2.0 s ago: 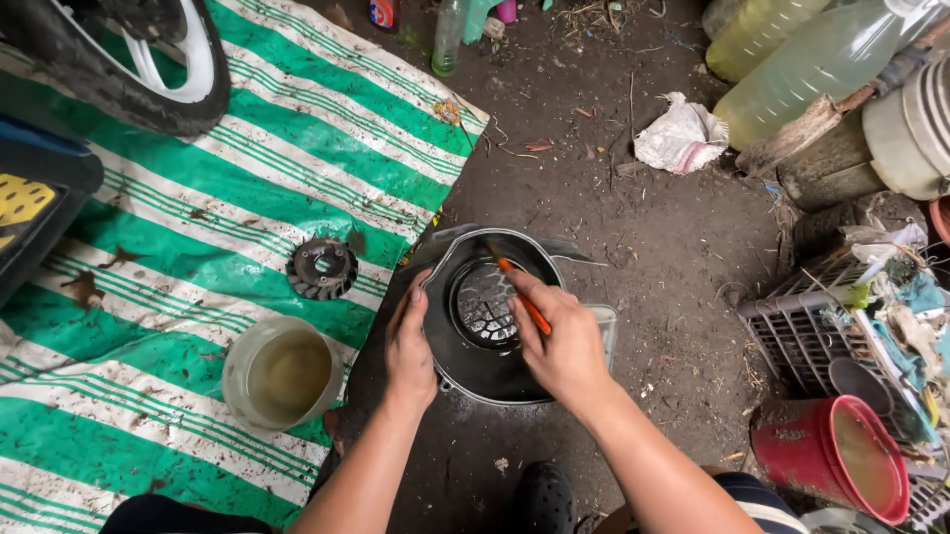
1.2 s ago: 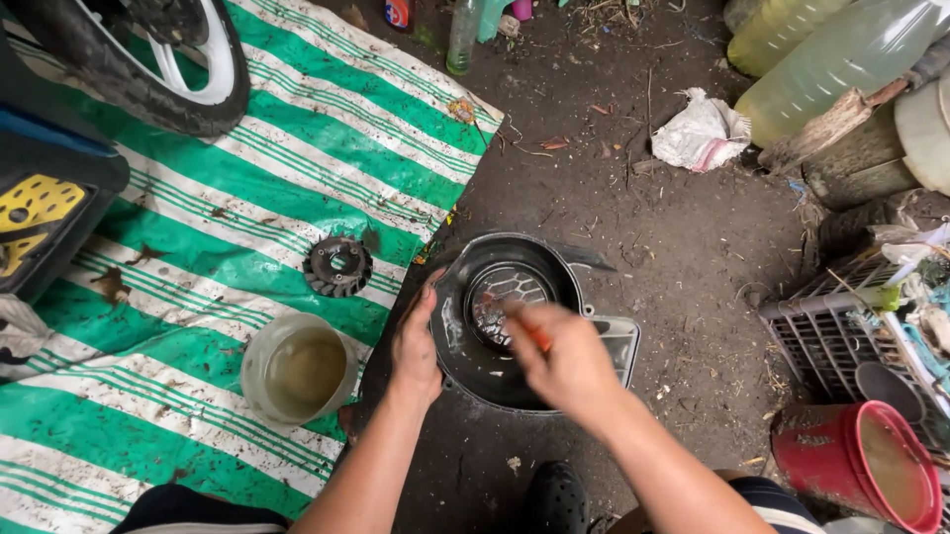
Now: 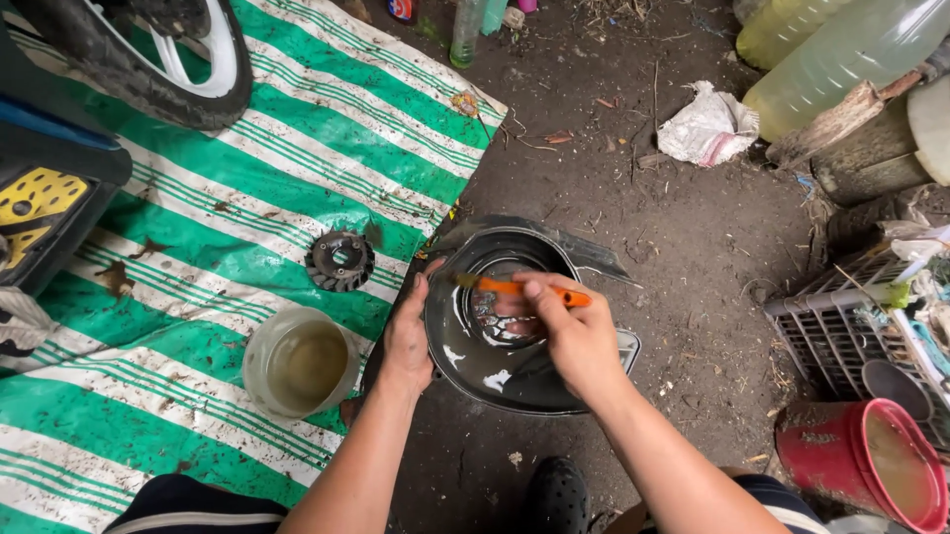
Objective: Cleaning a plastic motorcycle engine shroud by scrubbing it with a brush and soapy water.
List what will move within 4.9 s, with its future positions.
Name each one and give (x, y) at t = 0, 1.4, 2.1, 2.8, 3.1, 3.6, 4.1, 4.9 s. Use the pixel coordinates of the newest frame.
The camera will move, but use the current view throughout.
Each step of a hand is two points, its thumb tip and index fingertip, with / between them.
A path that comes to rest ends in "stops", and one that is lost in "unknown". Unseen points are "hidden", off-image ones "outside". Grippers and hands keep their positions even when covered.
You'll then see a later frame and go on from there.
black plastic engine shroud: (508, 317) (487, 291) (497, 293) (499, 294) (494, 291) (495, 285) (494, 284) (472, 263)
orange-handled paintbrush: (517, 288) (520, 347) (484, 320) (480, 292) (509, 337) (505, 313) (496, 300) (559, 348)
left hand: (422, 274)/(445, 259) (411, 277)/(410, 254) (417, 275)/(418, 253) (419, 273)/(423, 254) (412, 270)/(416, 251) (410, 270)/(413, 249) (412, 266)/(416, 245) (413, 271)/(402, 245)
right hand: (522, 293)/(507, 289) (511, 336)/(502, 342) (480, 330)/(465, 319) (487, 305)/(470, 298) (513, 329)/(501, 338) (511, 299)/(497, 302) (494, 302)/(481, 297) (581, 357)/(565, 350)

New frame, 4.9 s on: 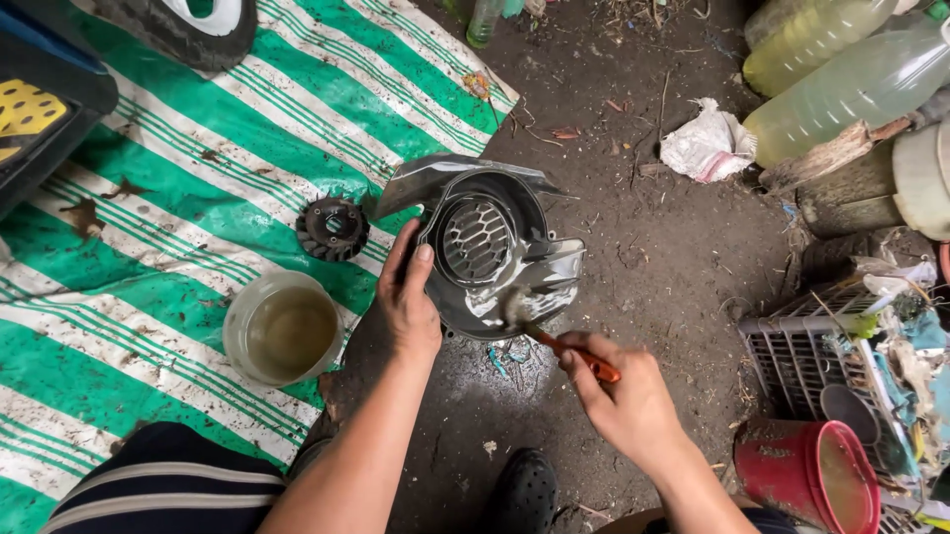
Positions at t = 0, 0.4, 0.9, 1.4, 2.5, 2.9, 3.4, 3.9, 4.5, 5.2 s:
black plastic engine shroud: (484, 249) (473, 245) (478, 250) (488, 257) (497, 259) (489, 266) (499, 276) stops
orange-handled paintbrush: (561, 346) (557, 341) (583, 313) (654, 296) (591, 311) (605, 308) (619, 287) (604, 295) (579, 286) (589, 268)
left hand: (425, 251)/(413, 222) (413, 244)/(399, 221) (416, 245)/(401, 222) (431, 251)/(417, 224) (442, 253)/(428, 225) (438, 256)/(422, 226) (463, 263)/(445, 226) (459, 262)/(441, 227) (481, 266)/(458, 224) (479, 268)/(461, 227)
right hand: (582, 357)/(565, 348) (569, 358)/(559, 354) (594, 331)/(584, 325) (665, 297)/(651, 288) (619, 315)/(615, 305) (620, 317)/(615, 307) (635, 298)/(630, 290) (623, 314)/(616, 303) (576, 300)/(577, 296) (582, 290)/(582, 287)

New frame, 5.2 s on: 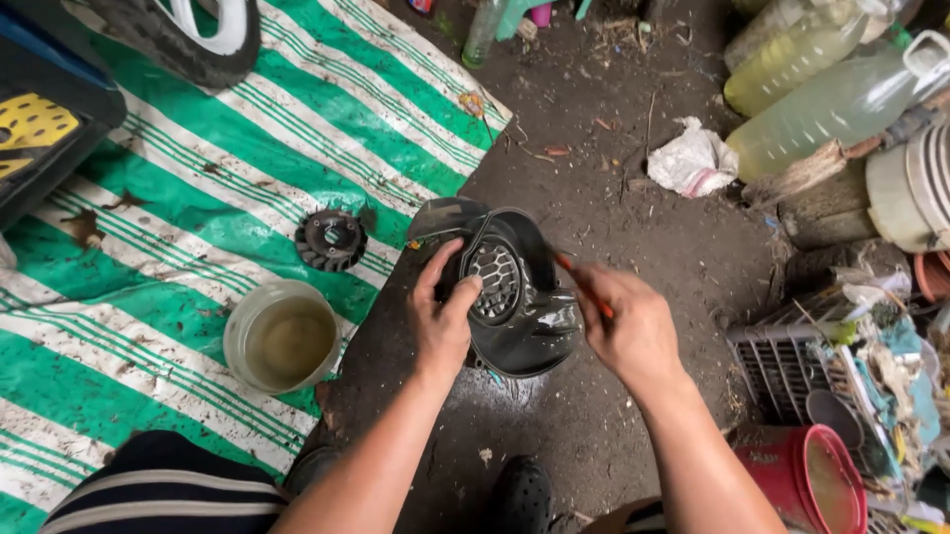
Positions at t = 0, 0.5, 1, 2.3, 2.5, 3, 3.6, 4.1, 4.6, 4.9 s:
black plastic engine shroud: (500, 288) (501, 304) (514, 296) (506, 293) (507, 300) (510, 300) (514, 307) (513, 314) (520, 317) (518, 322)
orange-handled paintbrush: (580, 282) (535, 279) (499, 287) (555, 315) (538, 274) (548, 279) (529, 321) (548, 286) (574, 283) (547, 310)
left hand: (476, 281)/(459, 243) (472, 288)/(455, 253) (465, 291)/(450, 257) (457, 291)/(449, 254) (457, 296)/(453, 259) (457, 295)/(456, 257) (453, 292)/(459, 254) (483, 309)/(486, 268) stops
right hand: (574, 303)/(574, 300) (541, 310)/(528, 299) (496, 328)/(496, 317) (545, 356)/(553, 316) (540, 323)/(539, 286) (550, 299)/(536, 281) (544, 319)/(530, 312) (550, 316)/(539, 312) (570, 312)/(564, 312) (554, 317)/(537, 310)

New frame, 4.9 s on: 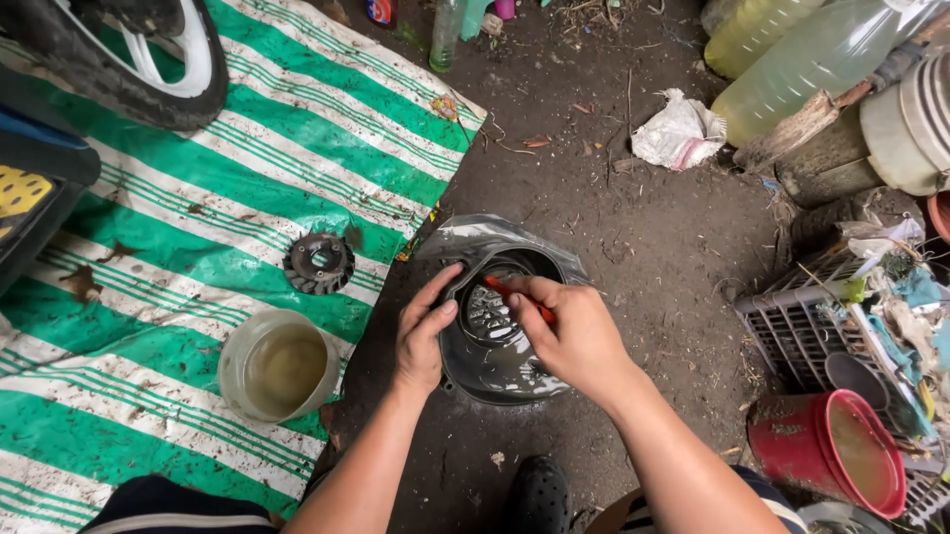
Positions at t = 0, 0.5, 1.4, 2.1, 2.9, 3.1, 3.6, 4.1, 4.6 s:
black plastic engine shroud: (497, 310) (497, 302) (496, 297) (505, 304) (506, 308) (506, 306) (489, 288) (484, 286) (482, 291)
orange-handled paintbrush: (517, 295) (497, 317) (498, 306) (506, 319) (500, 320) (501, 335) (530, 328) (514, 313) (511, 287)
left hand: (459, 305)/(462, 266) (452, 302)/(452, 262) (437, 296)/(438, 251) (427, 293)/(439, 248) (434, 293)/(448, 252) (431, 293)/(446, 253) (426, 281)/(431, 244) (453, 292)/(454, 249) (458, 289)/(460, 250)
right hand: (522, 301)/(507, 296) (506, 324)/(493, 321) (506, 310)/(490, 315) (520, 300)/(508, 309) (513, 319)/(503, 325) (517, 317)/(506, 328) (550, 328)/(533, 326) (522, 325)/(508, 319) (517, 305)/(511, 305)

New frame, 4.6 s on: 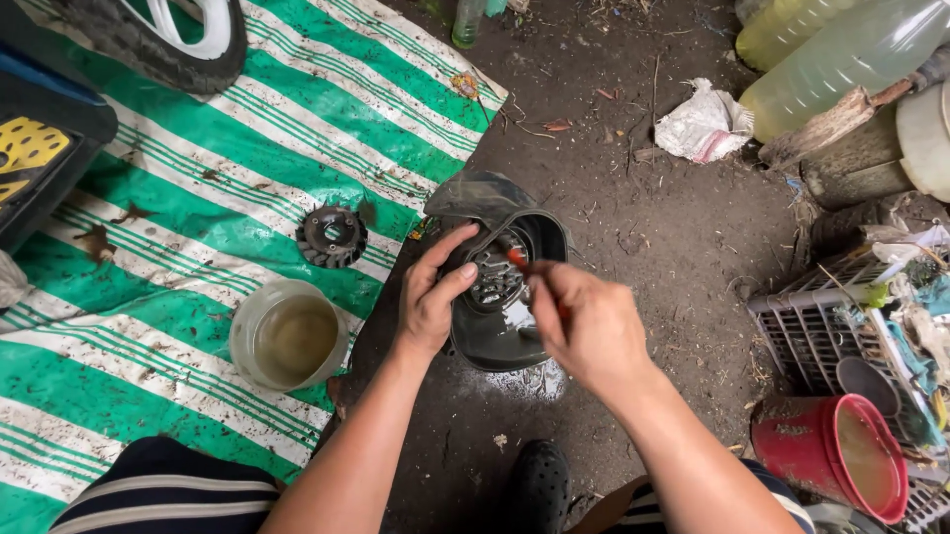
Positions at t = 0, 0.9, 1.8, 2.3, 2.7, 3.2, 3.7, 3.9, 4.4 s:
black plastic engine shroud: (497, 273) (514, 285) (495, 263) (500, 226) (493, 213) (487, 227) (493, 241) (496, 245) (499, 251)
orange-handled paintbrush: (528, 270) (584, 269) (561, 289) (558, 280) (526, 307) (550, 285) (495, 314) (576, 266) (506, 294)
left hand: (474, 270)/(477, 230) (479, 280)/(486, 239) (461, 263)/(460, 221) (492, 292)/(493, 237) (467, 278)/(469, 220) (441, 253)/(440, 202) (438, 251)/(438, 205) (434, 251)/(436, 206) (419, 241)/(421, 201)
right hand: (534, 289)/(528, 288) (591, 266)/(578, 281) (567, 300)/(571, 322) (573, 293)/(558, 294) (543, 313)/(533, 320) (548, 319)/(542, 317) (522, 334)/(516, 338) (573, 305)/(565, 299) (522, 333)/(517, 318)

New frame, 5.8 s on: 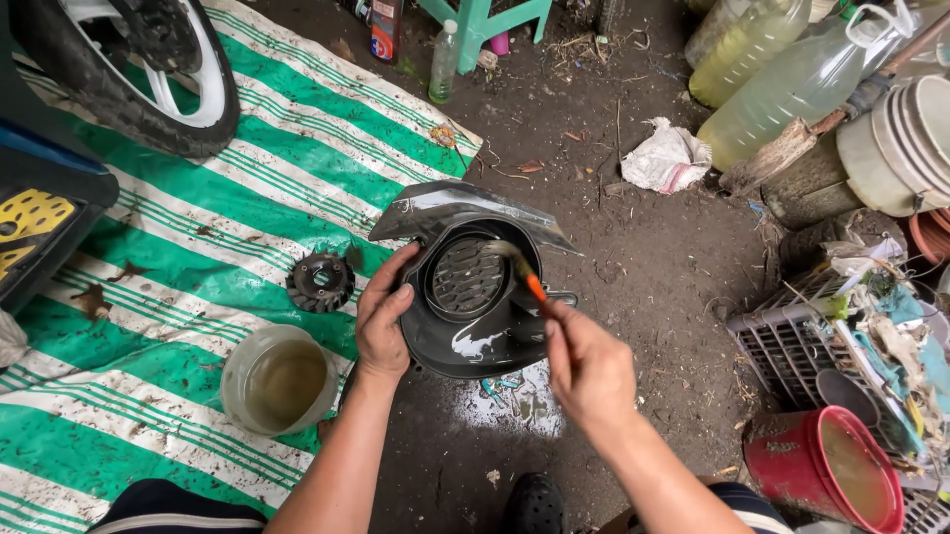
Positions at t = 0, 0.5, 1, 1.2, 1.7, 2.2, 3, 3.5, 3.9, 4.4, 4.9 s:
orange-handled paintbrush: (537, 292) (516, 324) (509, 323) (524, 304) (488, 333) (532, 321) (506, 326) (496, 327) (501, 327) (508, 325) (523, 314)
left hand: (406, 288)/(411, 246) (425, 292)/(420, 248) (445, 297)/(440, 254) (445, 299)/(439, 256) (456, 308)/(453, 263) (458, 313)/(459, 268) (441, 305)/(446, 259) stops
right hand: (543, 331)/(534, 314) (533, 347)/(529, 339) (518, 345)/(517, 345) (520, 341)/(525, 347) (511, 361)/(512, 368) (538, 339)/(535, 339) (515, 364)/(519, 370) (504, 367)/(504, 350) (516, 361)/(521, 368) (521, 354)/(521, 354) (532, 346)/(539, 354)

